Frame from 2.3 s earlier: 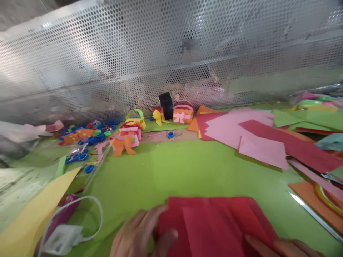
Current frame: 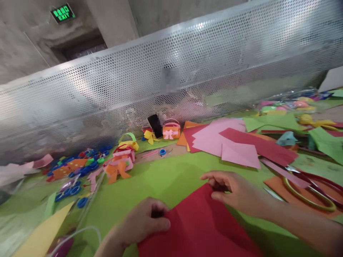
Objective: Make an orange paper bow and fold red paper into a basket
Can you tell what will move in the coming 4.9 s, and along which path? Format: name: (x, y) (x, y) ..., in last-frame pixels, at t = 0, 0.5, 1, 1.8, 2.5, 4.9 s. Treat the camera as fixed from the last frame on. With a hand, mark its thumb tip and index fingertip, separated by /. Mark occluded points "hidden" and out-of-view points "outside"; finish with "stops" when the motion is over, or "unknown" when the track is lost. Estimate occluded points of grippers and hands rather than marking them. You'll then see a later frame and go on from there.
red paper sheet: (199, 230) (203, 225) (204, 224) (204, 229) (203, 223) (211, 230)
left hand: (169, 228)/(170, 229) (173, 216)/(166, 222) (173, 205)/(166, 209) outside outside/(197, 255) (221, 248)/(216, 244)
right hand: (211, 195)/(198, 181) (212, 188)/(205, 185) (216, 181)/(215, 183) (280, 253)/outside (266, 242)/(249, 246) (233, 237)/(219, 229)

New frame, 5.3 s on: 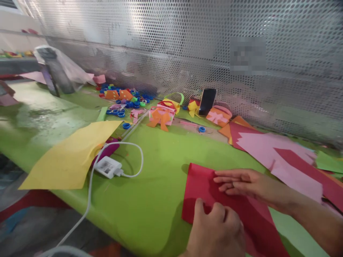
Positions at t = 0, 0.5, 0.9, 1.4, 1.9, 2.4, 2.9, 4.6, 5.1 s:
red paper sheet: (228, 203) (228, 202) (225, 198) (226, 204) (223, 203) (225, 206) (226, 208) (197, 220) hidden
left hand: (239, 218)/(233, 224) (239, 218)/(228, 199) (238, 217)/(227, 202) (230, 230)/(220, 196) (223, 224)/(217, 195) (226, 230)/(219, 198) (227, 229)/(221, 198) unknown
right hand: (228, 184)/(214, 175) (214, 179)/(203, 176) (205, 150)/(196, 145) (211, 154)/(204, 142) (262, 167)/(247, 151) (225, 154)/(213, 143) (179, 143)/(178, 133) (229, 188)/(216, 188) unknown

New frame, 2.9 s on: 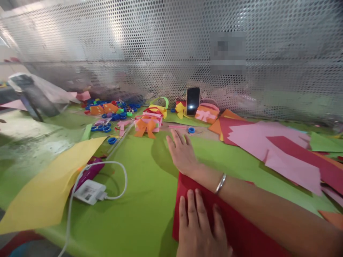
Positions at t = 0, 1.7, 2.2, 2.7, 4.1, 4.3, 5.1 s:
red paper sheet: (222, 216) (187, 241) hidden hidden (209, 178) (211, 182) (212, 172)
right hand: (169, 150)/(166, 140) (218, 197)/(206, 197) unknown

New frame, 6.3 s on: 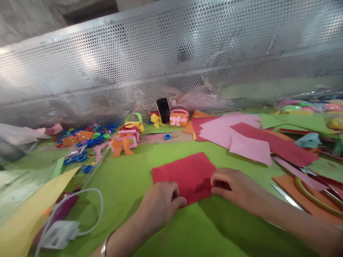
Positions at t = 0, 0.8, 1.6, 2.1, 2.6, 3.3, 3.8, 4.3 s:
red paper sheet: (185, 178) (187, 179) (188, 180) (186, 178) (187, 181) (186, 183) (185, 184) (187, 186)
left hand: (183, 200)/(178, 204) (182, 199)/(176, 204) (183, 201)/(178, 205) (201, 202)/(191, 205) (190, 200)/(179, 207) (163, 207)/(158, 218) (157, 208)/(158, 203) (166, 209)/(165, 221)
right hand: (211, 188)/(219, 192) (218, 188)/(225, 189) (222, 187)/(215, 193) (210, 192)/(218, 192) (210, 193)/(218, 190) (222, 190)/(218, 188) (222, 180)/(213, 180) (223, 193)/(229, 194)

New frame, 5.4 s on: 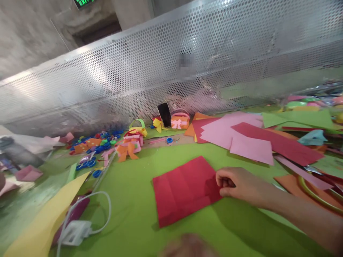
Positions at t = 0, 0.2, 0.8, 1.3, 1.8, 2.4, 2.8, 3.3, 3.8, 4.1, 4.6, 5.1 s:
red paper sheet: (185, 190) (187, 189) (193, 191) (192, 182) (193, 189) (192, 187) (192, 188) (192, 187) (194, 190) (197, 193) stops
right hand: (223, 191)/(224, 189) (222, 188)/(225, 189) (228, 197)/(224, 208) (225, 194)/(221, 199) unknown

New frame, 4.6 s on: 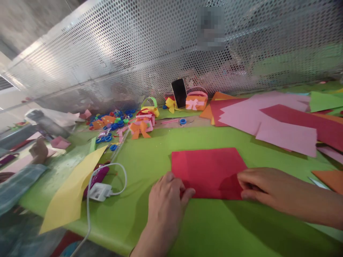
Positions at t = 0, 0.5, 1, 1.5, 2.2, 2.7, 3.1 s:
left hand: (188, 189)/(183, 196) (176, 190)/(172, 195) (174, 197)/(189, 196) (172, 209)/(189, 193) (171, 209)/(189, 193) unknown
right hand: (239, 189)/(253, 194) (239, 190)/(253, 194) (242, 189)/(236, 186) (241, 213)/(215, 197) (261, 201)/(242, 198) (238, 209)/(232, 214) (231, 198)/(229, 206)

